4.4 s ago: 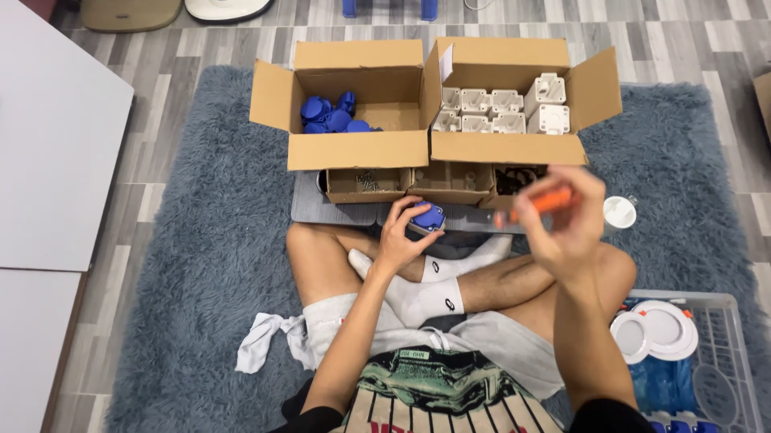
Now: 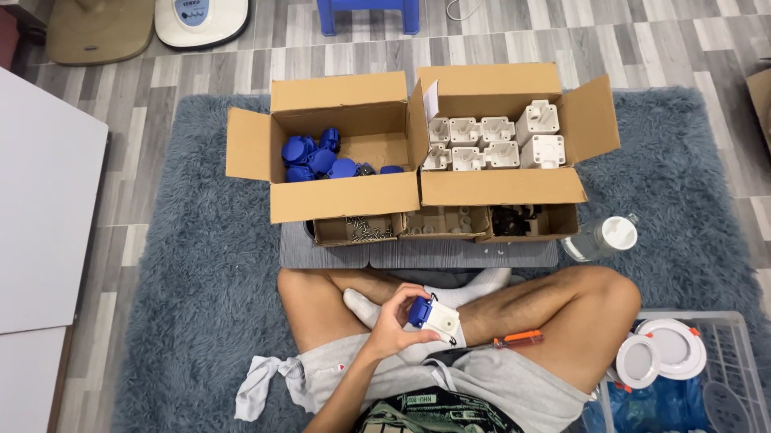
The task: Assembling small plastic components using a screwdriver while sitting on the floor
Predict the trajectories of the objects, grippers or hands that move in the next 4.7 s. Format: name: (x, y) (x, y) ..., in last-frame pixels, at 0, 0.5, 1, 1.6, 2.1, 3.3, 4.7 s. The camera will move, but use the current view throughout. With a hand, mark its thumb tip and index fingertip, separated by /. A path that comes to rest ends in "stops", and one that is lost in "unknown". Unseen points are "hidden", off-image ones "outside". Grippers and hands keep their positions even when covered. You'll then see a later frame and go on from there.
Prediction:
white socket housing with blue lid: (434, 318) (435, 316) (432, 320) (441, 327) (451, 315) (446, 319) (445, 321)
left hand: (436, 340)/(429, 301) (437, 340)/(429, 301) (434, 342)/(424, 300) (444, 361)/(439, 322) (438, 339)/(433, 293) (437, 324)/(440, 296) (442, 340)/(441, 305)

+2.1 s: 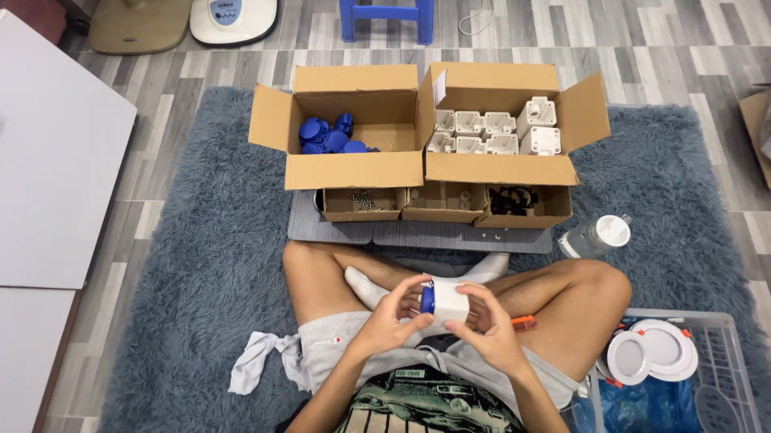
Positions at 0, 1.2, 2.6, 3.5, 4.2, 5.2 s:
white socket housing with blue lid: (445, 301) (440, 304) (439, 305) (440, 307) (440, 305) (454, 319)
left hand: (431, 321)/(430, 278) (431, 307)/(435, 283) (434, 321)/(435, 288) (441, 328)/(439, 290) (436, 323)/(434, 281) (406, 422)/(425, 414)
right hand: (450, 330)/(457, 291) (450, 334)/(451, 294) (459, 315)/(449, 282) (460, 312)/(452, 290) (452, 325)/(453, 286) (470, 300)/(445, 288)

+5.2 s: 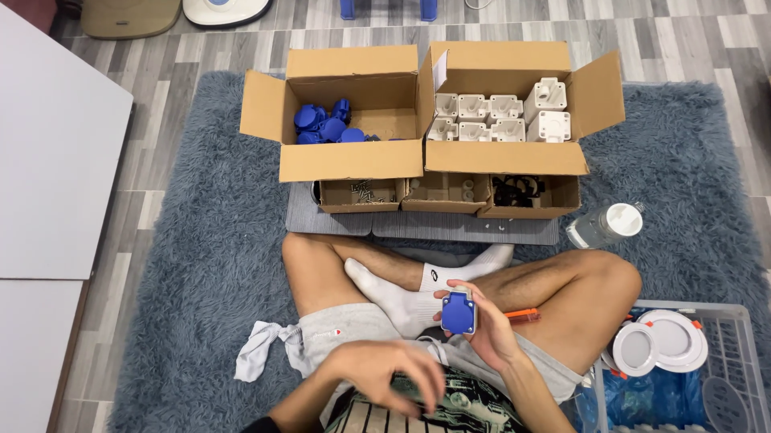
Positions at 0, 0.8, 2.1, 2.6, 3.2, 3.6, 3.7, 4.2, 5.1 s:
white socket housing with blue lid: (458, 313) (467, 304) (458, 312) (451, 308) (449, 300) (444, 307) (447, 305) (446, 307) (721, 398)
left hand: (409, 419)/(427, 410) outside/(420, 423) (452, 333)/(450, 291) (440, 312)/(444, 280) (441, 330)/(434, 275) (438, 315)/(439, 283) (443, 327)/(443, 289) (441, 330)/(443, 284) (453, 320)/(452, 294)
right hand: (474, 294)/(449, 281) (480, 301)/(469, 281) (454, 330)/(457, 296) (431, 330)/(446, 287) (448, 316)/(454, 281) (437, 329)/(444, 284) (453, 309)/(449, 277) (445, 328)/(449, 290) (706, 404)/(744, 384)

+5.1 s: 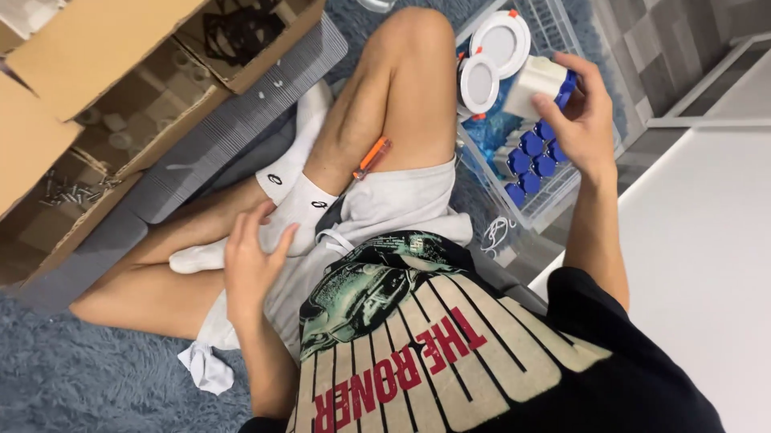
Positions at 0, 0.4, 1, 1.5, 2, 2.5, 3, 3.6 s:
white socket housing with blue lid: (540, 88) (520, 158) (519, 163) (518, 162) (508, 156) hidden hidden hidden
left hand: (294, 227)/(268, 204) (275, 225)/(251, 210) (235, 229)/(213, 223) (221, 243)/(201, 235) (214, 235)/(197, 228) (243, 227)/(226, 206) outside outside
right hand: (531, 103)/(552, 60) (508, 164)/(517, 144) (514, 177)/(514, 158) (511, 177)/(509, 153) (507, 165)/(499, 153) (420, 59)/(432, 21) (343, 39)/(358, 21) (340, 36)/(355, 23)

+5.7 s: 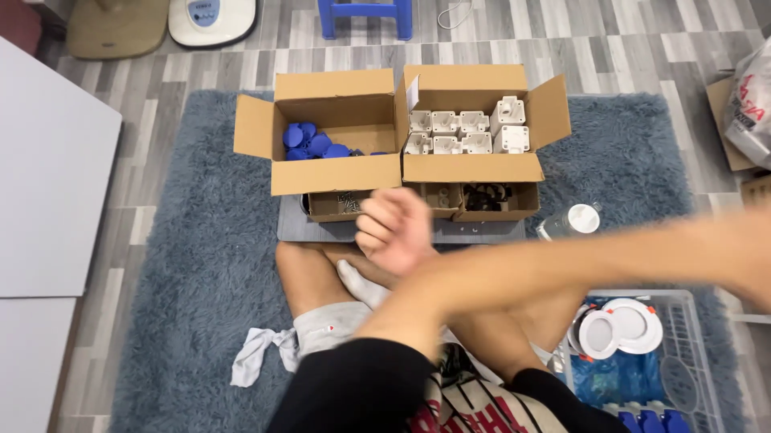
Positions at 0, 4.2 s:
left hand: outside/(758, 278) (95, 257)/(126, 240)
right hand: (386, 192)/(403, 214) (663, 207)/(662, 192)

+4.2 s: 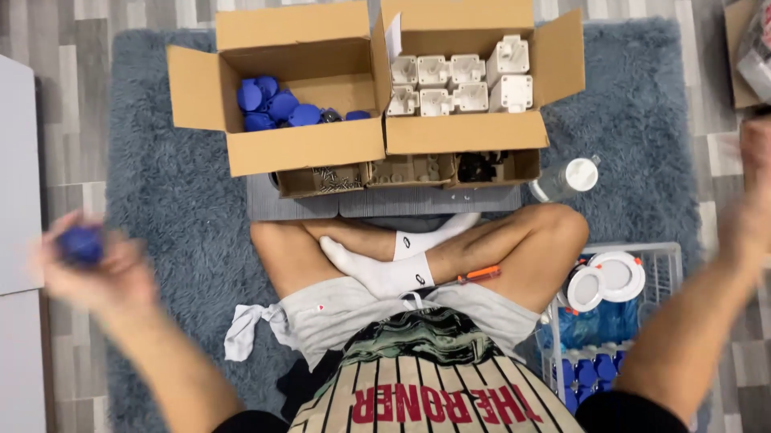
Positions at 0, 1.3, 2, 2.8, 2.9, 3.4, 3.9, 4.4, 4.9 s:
blue socket insert with black core: (79, 245) (395, 206) (393, 204) (397, 197) stops
black rubber gasket: hidden hidden (494, 156) (427, 217) (427, 218) (418, 225) (425, 217) (409, 223) (402, 219)
left hand: (36, 250)/(70, 221) (412, 213)/(389, 194) (405, 223)/(390, 191) (394, 288)/(398, 269) (373, 349)/(395, 330) (372, 368)/(378, 362) (392, 267)/(392, 253) (394, 229)/(400, 230) (387, 225)/(391, 223)
right hand: (720, 139)/(723, 119) (469, 156)/(487, 145) (497, 160)/(495, 155) (441, 223)/(440, 209) (441, 223)/(440, 212) (430, 230)/(429, 220) (435, 224)/(441, 209) (423, 227)/(422, 218) (413, 229)/(413, 221)

